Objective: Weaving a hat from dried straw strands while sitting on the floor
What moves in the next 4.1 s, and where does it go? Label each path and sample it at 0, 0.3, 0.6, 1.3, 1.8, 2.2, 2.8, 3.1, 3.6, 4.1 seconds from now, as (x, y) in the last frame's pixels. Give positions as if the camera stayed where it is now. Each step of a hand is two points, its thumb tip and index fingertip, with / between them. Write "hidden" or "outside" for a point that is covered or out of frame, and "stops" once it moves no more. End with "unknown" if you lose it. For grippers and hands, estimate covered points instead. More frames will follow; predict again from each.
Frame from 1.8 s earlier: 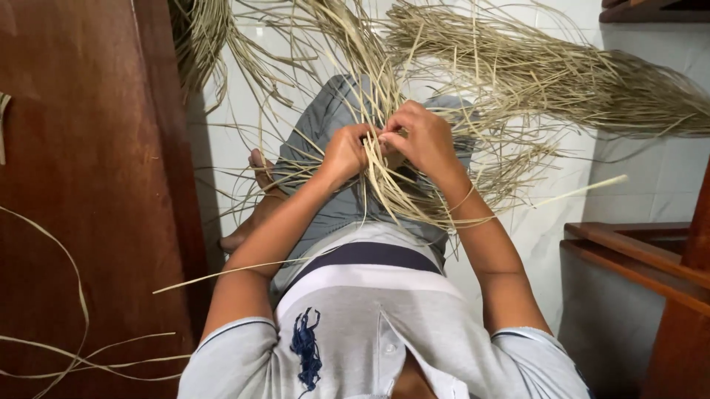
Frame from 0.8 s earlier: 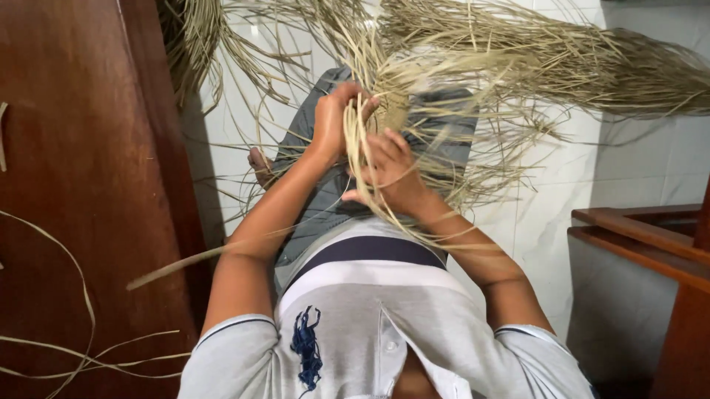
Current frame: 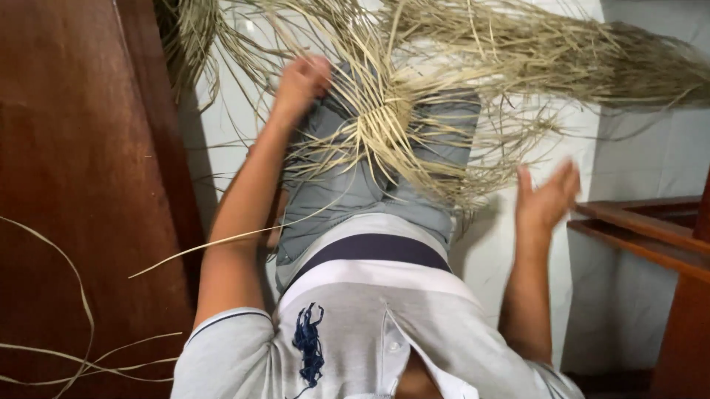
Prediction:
partly woven straw hat: (386, 120) (381, 108) (379, 72) (388, 88) (389, 92) (393, 94) (389, 96) (390, 97) (394, 100) (393, 102)
left hand: (326, 62)/(328, 65) (379, 94)/(365, 97) (365, 73)/(351, 91) (370, 93)/(354, 105) (376, 97)/(371, 95) (382, 99)/(374, 105) (375, 103)/(368, 96) (374, 104)/(369, 104) (378, 106)/(374, 109) (380, 106)/(376, 110)
right hand: (521, 169)/(568, 159) (340, 154)/(379, 94) (502, 143)/(529, 105) (356, 133)/(344, 136) (350, 136)/(340, 143) (349, 137)/(343, 149) (353, 141)/(342, 141) (354, 139)/(346, 139) (351, 147)/(345, 152) (350, 150)/(346, 155)

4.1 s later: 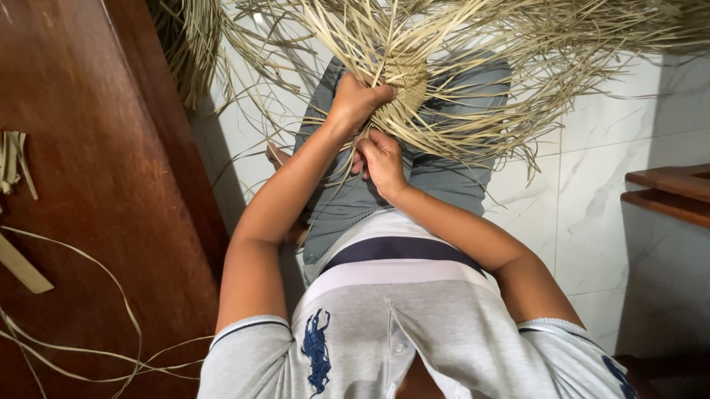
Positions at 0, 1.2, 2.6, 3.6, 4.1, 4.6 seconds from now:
partly woven straw hat: (404, 85) (404, 86) (403, 87) (388, 111) (373, 108) (370, 112)
left hand: (390, 92)/(386, 96) (386, 95)/(385, 101) (382, 95)/(382, 97) (361, 113)/(361, 109) (345, 92)/(344, 104) (358, 108)/(352, 107)
right hand: (361, 143)/(357, 150) (361, 139)/(355, 144) (362, 134)/(359, 136) (356, 216)/(350, 211) (354, 158)/(368, 155) (358, 94)/(364, 89)

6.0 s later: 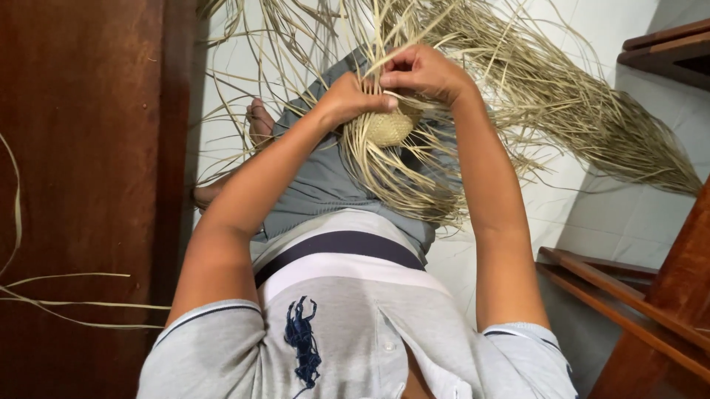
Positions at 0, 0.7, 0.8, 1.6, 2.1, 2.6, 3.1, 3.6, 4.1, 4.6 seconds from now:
left hand: (393, 105)/(384, 102) (393, 113)/(380, 108) (391, 122)/(375, 115) (383, 120)/(370, 118) (385, 121)/(373, 119) (384, 120)/(370, 118) (394, 117)/(370, 120) (389, 118)/(370, 122) (391, 120)/(376, 122) (397, 101)/(377, 120)
right hand: (385, 85)/(383, 82) (384, 82)/(379, 82) (388, 72)/(384, 73) (410, 60)/(412, 62) (429, 78)/(430, 69) (417, 92)/(415, 83) (409, 67)/(413, 66) (413, 62)/(417, 59) (418, 73)/(418, 68) (416, 76)/(422, 77)

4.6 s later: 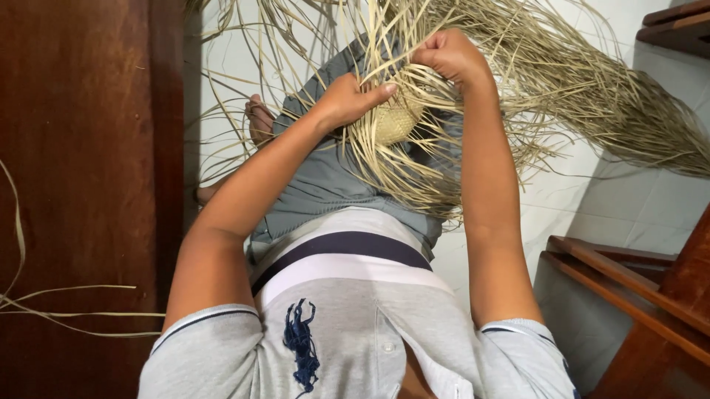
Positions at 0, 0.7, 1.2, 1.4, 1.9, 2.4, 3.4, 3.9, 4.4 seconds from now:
partly woven straw hat: (394, 116) (392, 113) (397, 112) (399, 114) (407, 111) (440, 88) (457, 76) (460, 74) (438, 55)
left hand: (392, 89)/(372, 110) (390, 106)/(373, 105) (395, 116)/(365, 117) (393, 120)/(371, 119) (399, 108)/(383, 114) (441, 83)/(418, 98) (353, 122)/(368, 142) (456, 159)/(463, 148) (449, 123)/(458, 118)
right hand: (413, 61)/(419, 62) (420, 50)/(420, 51) (466, 49)/(453, 49) (457, 38)/(454, 35) (463, 70)/(457, 77) (411, 216)/(392, 176) (443, 192)/(427, 197) (424, 201)/(423, 221) (394, 198)/(480, 143)

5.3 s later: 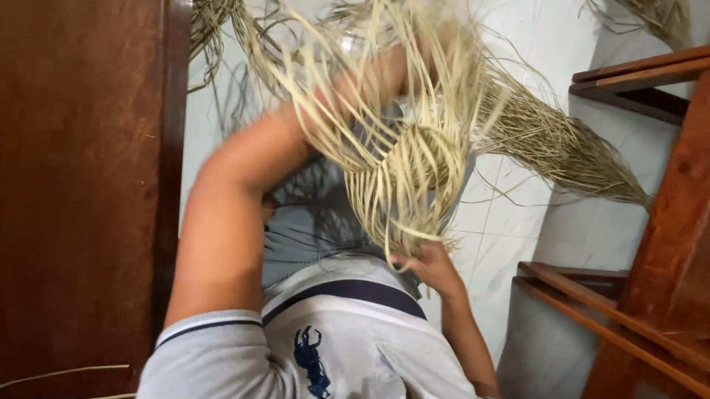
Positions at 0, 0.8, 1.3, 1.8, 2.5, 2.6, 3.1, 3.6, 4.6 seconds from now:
partly woven straw hat: (413, 168) (386, 90) (402, 105) (396, 115) (408, 123) (409, 124) (385, 137) (407, 127) (440, 109)
left hand: (364, 144)/(367, 138) (336, 93)/(312, 54) (374, 88)/(358, 105) (362, 84)/(364, 103) (379, 104)/(365, 122) (378, 107)/(363, 129) (374, 113)/(360, 139) (389, 140)/(363, 136) (397, 79)/(404, 72)
right hand: (400, 259)/(393, 252) (376, 219)/(380, 212) (455, 229)/(490, 202) (337, 179)/(327, 142) (495, 263)/(500, 196) (519, 155)/(538, 127) (474, 196)/(472, 198) (494, 56)/(494, 50) (513, 29)/(548, 8)

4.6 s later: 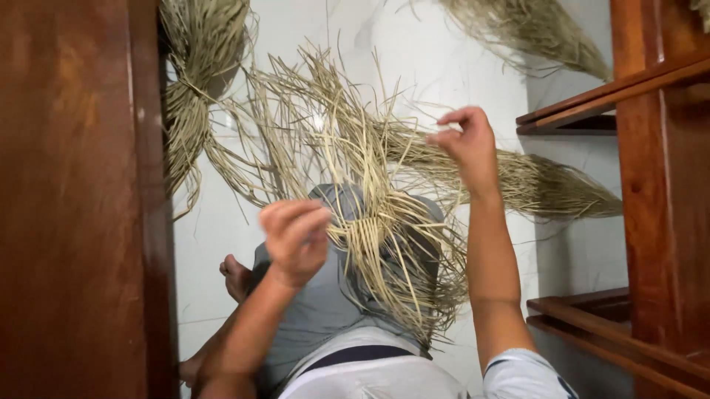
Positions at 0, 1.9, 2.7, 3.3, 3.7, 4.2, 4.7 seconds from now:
single straw strand: (416, 144) (454, 147) (437, 238) (377, 200) (491, 183) (460, 274) (445, 283)
left hand: (327, 219)/(331, 212) (330, 144)/(359, 144) (431, 244)/(439, 266) (26, 371)/outside (94, 227)/(56, 231) (391, 243)/(410, 225) (391, 248)/(411, 228)
right hand: (428, 138)/(451, 116) (510, 146)/(548, 123) (418, 258)/(433, 220) (586, 180)/(585, 171) (581, 209)/(582, 191) (436, 237)/(442, 230) (415, 244)/(424, 238)

